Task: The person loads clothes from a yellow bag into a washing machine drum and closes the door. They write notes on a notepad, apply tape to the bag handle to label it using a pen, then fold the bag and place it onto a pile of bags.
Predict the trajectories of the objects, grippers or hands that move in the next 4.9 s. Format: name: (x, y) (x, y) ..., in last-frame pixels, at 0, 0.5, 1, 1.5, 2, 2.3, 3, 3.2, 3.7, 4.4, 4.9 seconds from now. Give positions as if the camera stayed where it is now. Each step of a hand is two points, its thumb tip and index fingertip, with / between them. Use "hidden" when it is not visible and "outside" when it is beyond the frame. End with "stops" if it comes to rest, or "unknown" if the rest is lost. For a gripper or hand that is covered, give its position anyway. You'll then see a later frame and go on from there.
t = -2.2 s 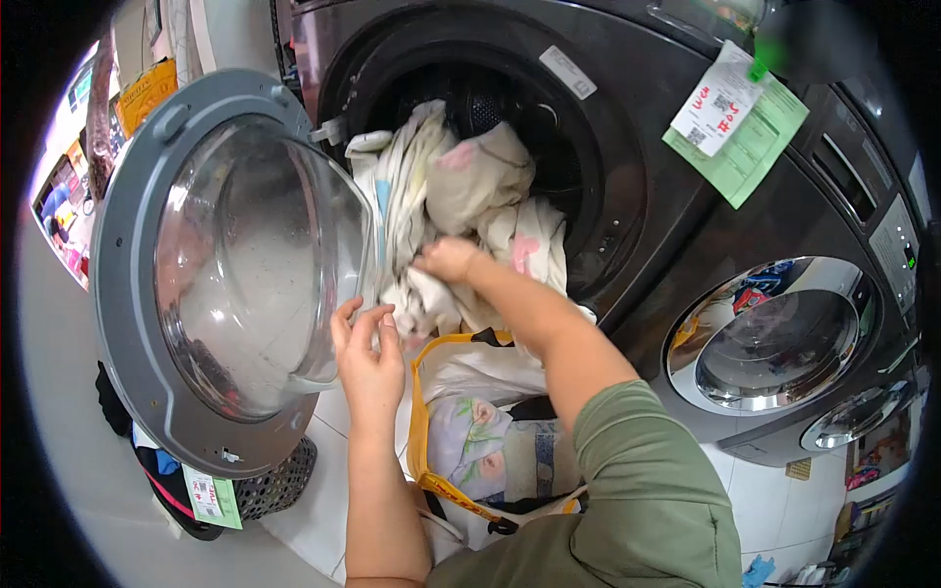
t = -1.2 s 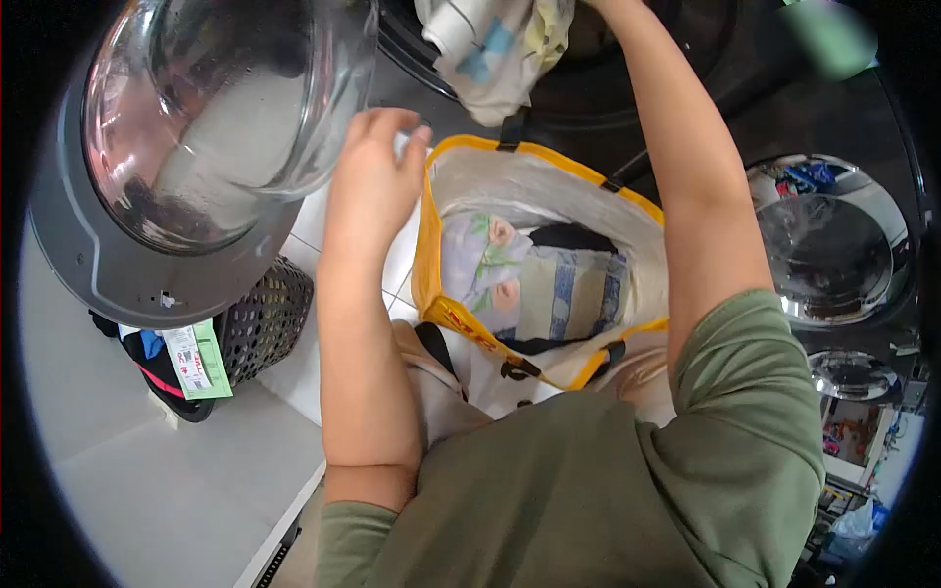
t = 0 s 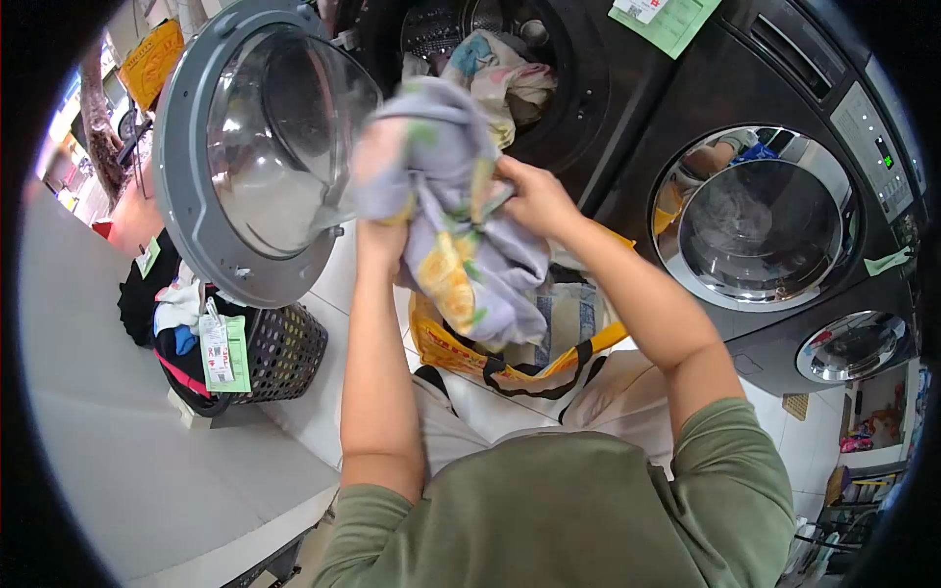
white cloth with pastel patches: (493, 81) (493, 81) (493, 81) (447, 105) (464, 121) stops
lavender floral cloth: (448, 213) (470, 172) (350, 162) (470, 47) stops
blue and beige striped towel: (570, 316) (570, 316) (570, 316) (570, 316) (511, 320) (534, 214) (484, 65) hidden hidden hidden hidden
dark navy garment: (541, 279) (541, 279) (541, 279) (541, 279) (541, 279) (541, 279) (541, 279) (541, 279) (530, 316) (466, 234) (438, 127)
yellow bag with black handles: (529, 316) (529, 316) (529, 316) (529, 316) (529, 304) (523, 309) (525, 286) stops
left hand: (400, 190)/(376, 178) (391, 160)/(381, 140) (371, 187)/(373, 170) (454, 264)/(446, 231) (456, 275)/(437, 239) (470, 247)/(448, 220) (384, 188)/(361, 200) (374, 186)/(344, 198) (385, 181)/(357, 183) (408, 156)/(423, 142) (421, 171)/(393, 148)
right hand: (488, 209)/(490, 173) (476, 31)/(472, 20) (426, 195)/(396, 172) (459, 124)/(454, 121) (538, 335)/(534, 305) (573, 224)/(582, 203) (495, 72)/(507, 63) (470, 191)/(476, 183) (513, 283)/(517, 280) (447, 233)/(440, 151) (467, 27)/outside

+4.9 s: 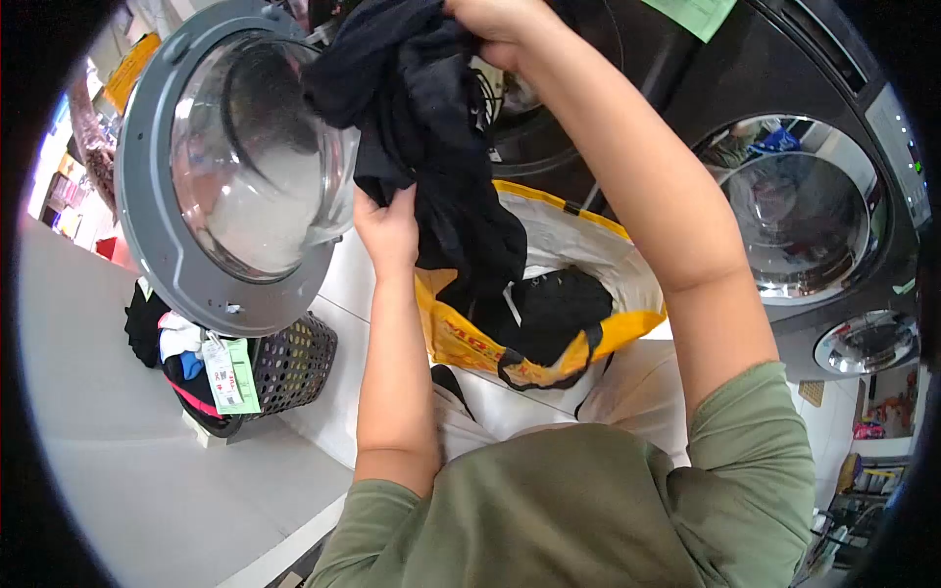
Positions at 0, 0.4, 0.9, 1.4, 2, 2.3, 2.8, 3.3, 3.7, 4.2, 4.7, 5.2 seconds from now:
dark navy garment: (423, 132) (384, 194) (470, 52) stops
small black garment: (556, 312) (556, 312) (556, 312) (542, 324) (488, 326) hidden hidden hidden hidden hidden hidden hidden
green camouflage shorts: hidden hidden hidden (566, 312) (566, 312) (566, 312) (555, 315) (599, 235) (549, 367) (529, 339) (566, 325) (617, 322)
round gray washer door with glass: (240, 165) (240, 165) (240, 165) (240, 165) (263, 162) (244, 176) (251, 181) (275, 160) stops
left hand: (411, 180)/(378, 155) (357, 204)/(385, 175) (498, 314)/(485, 303) (491, 347)/(470, 309) (407, 199)/(349, 172) (385, 201)/(319, 201) (380, 196)/(329, 194) (484, 251)/(473, 227) (488, 229)/(486, 210) (462, 218)/(453, 200) (512, 246)/(527, 247) (476, 224)/(527, 242)
right hand: (448, 10)/outside (428, 245)/(370, 236) (479, 215)/(481, 209) (563, 327)/(569, 313) (468, 267)/(473, 250) (484, 132)/(494, 127) (553, 300)/(560, 292) (674, 142)/(659, 125) (558, 262)/(563, 234) (589, 211)/(594, 207) (514, 364)/(502, 351) (581, 267)/(578, 244)

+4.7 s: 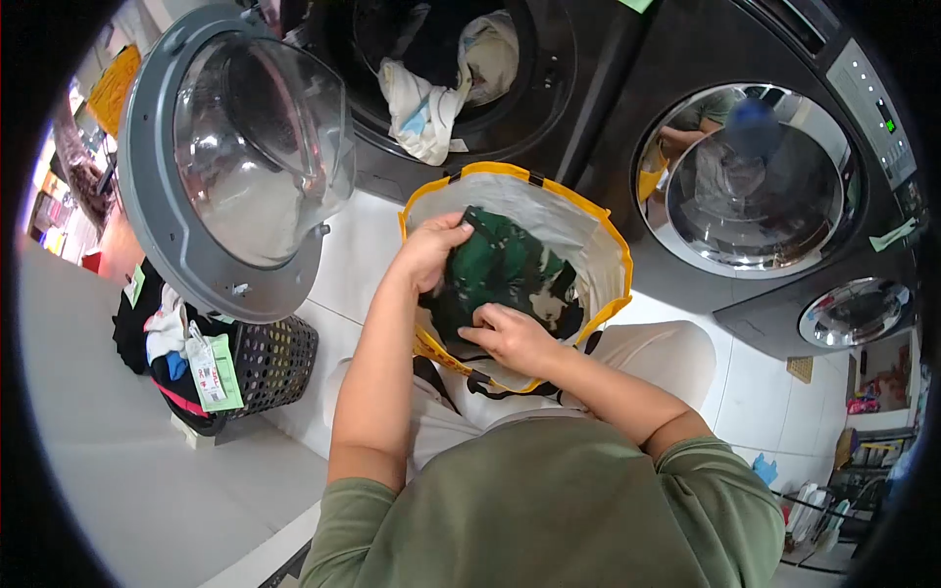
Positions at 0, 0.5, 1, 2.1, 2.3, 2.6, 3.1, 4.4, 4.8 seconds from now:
green camouflage shorts: (503, 279) (524, 250) (525, 275) (484, 297) (444, 272) (432, 298) (496, 268) (413, 314) (425, 285)
left hand: (472, 226)/(488, 227) (433, 205)/(484, 219) (495, 230)/(488, 239) (398, 218)/(417, 201) (366, 186)/(399, 174) (402, 173)/(441, 161) (528, 270)/(528, 268) (422, 195)/(437, 166) (408, 192)/(408, 164)
right hand: (481, 342)/(468, 330) (537, 240)/(531, 215) (498, 296)/(499, 277) (533, 307)/(517, 272) (566, 334)/(540, 309) (562, 309)/(563, 286) (514, 333)/(489, 289) (510, 177)/(518, 166) (485, 221)/(480, 202)

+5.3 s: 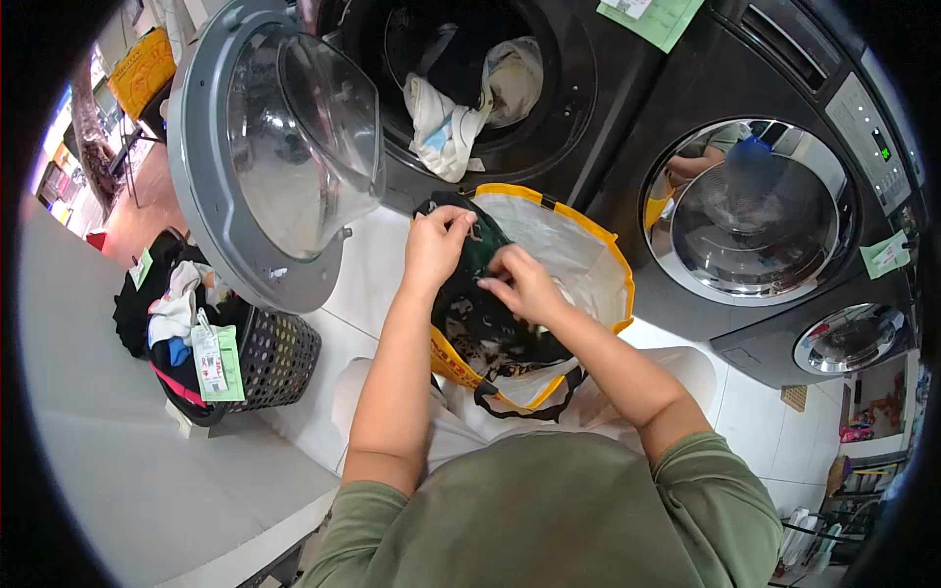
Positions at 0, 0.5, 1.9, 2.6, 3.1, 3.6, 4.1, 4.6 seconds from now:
green camouflage shorts: (482, 294) (484, 285) (482, 297) (484, 276) (479, 107) hidden hidden hidden
small white garment: (556, 300) (556, 300) (556, 300) (556, 300) (556, 300) (518, 292) (465, 225) hidden
yellow bag with black handles: (526, 294) (526, 294) (526, 294) (526, 294) (526, 294) (503, 284) (506, 293) (506, 293)
left hand: (467, 214)/(466, 216) (490, 226)/(505, 215) (471, 222)/(469, 220) (476, 226)/(485, 208) (429, 198)/(389, 179) (472, 297)/(450, 275) (413, 215)/(399, 212) (425, 220)/(414, 217)
right hand: (488, 281)/(499, 265) (476, 354)/(484, 323) (516, 307)/(510, 288) (478, 288)/(490, 229) (460, 61)/(460, 68) (528, 316)/(515, 298) (474, 163)/(470, 158) (515, 347)/(509, 318)

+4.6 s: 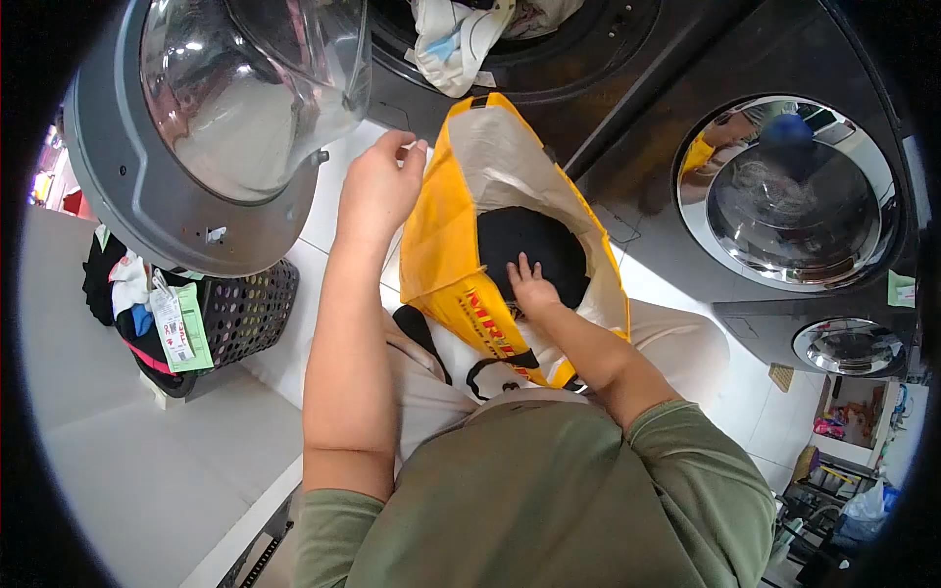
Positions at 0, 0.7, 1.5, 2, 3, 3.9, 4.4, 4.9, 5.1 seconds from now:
dark navy shorts: (529, 253) (607, 130) hidden hidden hidden hidden hidden hidden hidden
light gray garment: hidden (531, 273) (531, 273) (541, 248) hidden hidden hidden hidden hidden
black folded garment: hidden (489, 260) (489, 260) (489, 260) (489, 260) (601, 168) (487, 180) hidden hidden
khaki shorts: hidden hidden hidden hidden (503, 292) (503, 292) (503, 292) (503, 292) (506, 231)
left hand: (421, 144)/(407, 140) (521, 147)/(515, 120) (413, 101)/(408, 94) (424, 108)/(421, 97) (428, 116)/(432, 111) (540, 210)/(515, 167) (375, 84)/(409, 97) (424, 97)/(433, 104) (448, 107)/(452, 114)
right hand: (516, 291)/(512, 258) (665, 76)/(651, 38) (481, 155)/(488, 159) (557, 214)/(550, 204) (490, 117)/(502, 115) (682, 95)/(671, 77) (489, 134)/(484, 127) (517, 261)/(532, 256) (524, 275)/(531, 284)

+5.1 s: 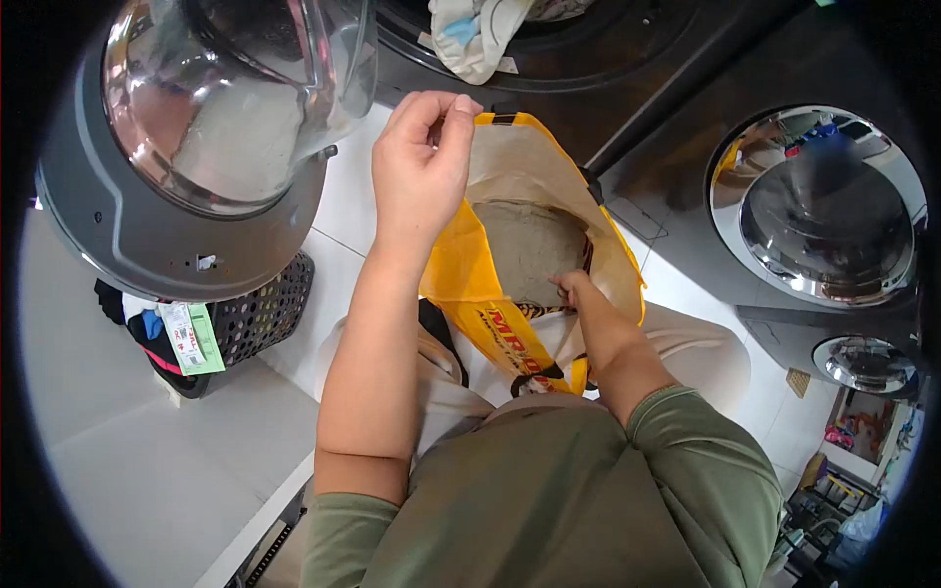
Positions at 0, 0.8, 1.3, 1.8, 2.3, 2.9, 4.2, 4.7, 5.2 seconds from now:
khaki shorts: (529, 254) (615, 302) (585, 257) (580, 299) (542, 261) (511, 264) (660, 189) (573, 261) (569, 327)
left hand: (463, 106)/(468, 113) (540, 147)/(522, 104) (480, 132)/(471, 101) (490, 186)/(470, 155) (535, 227)/(560, 202) (478, 138)/(520, 138) (543, 281)/(542, 242) (574, 234)/(569, 152) (579, 199)/(534, 230)
right hand: (546, 270)/(553, 279) (662, 192)/(661, 162) (664, 168)/(679, 159) (636, 246)/(642, 216) (588, 181)/(601, 157) (540, 234)/(540, 213) (739, 116)/(733, 79) (603, 204)/(598, 164) (531, 303)/(539, 251)

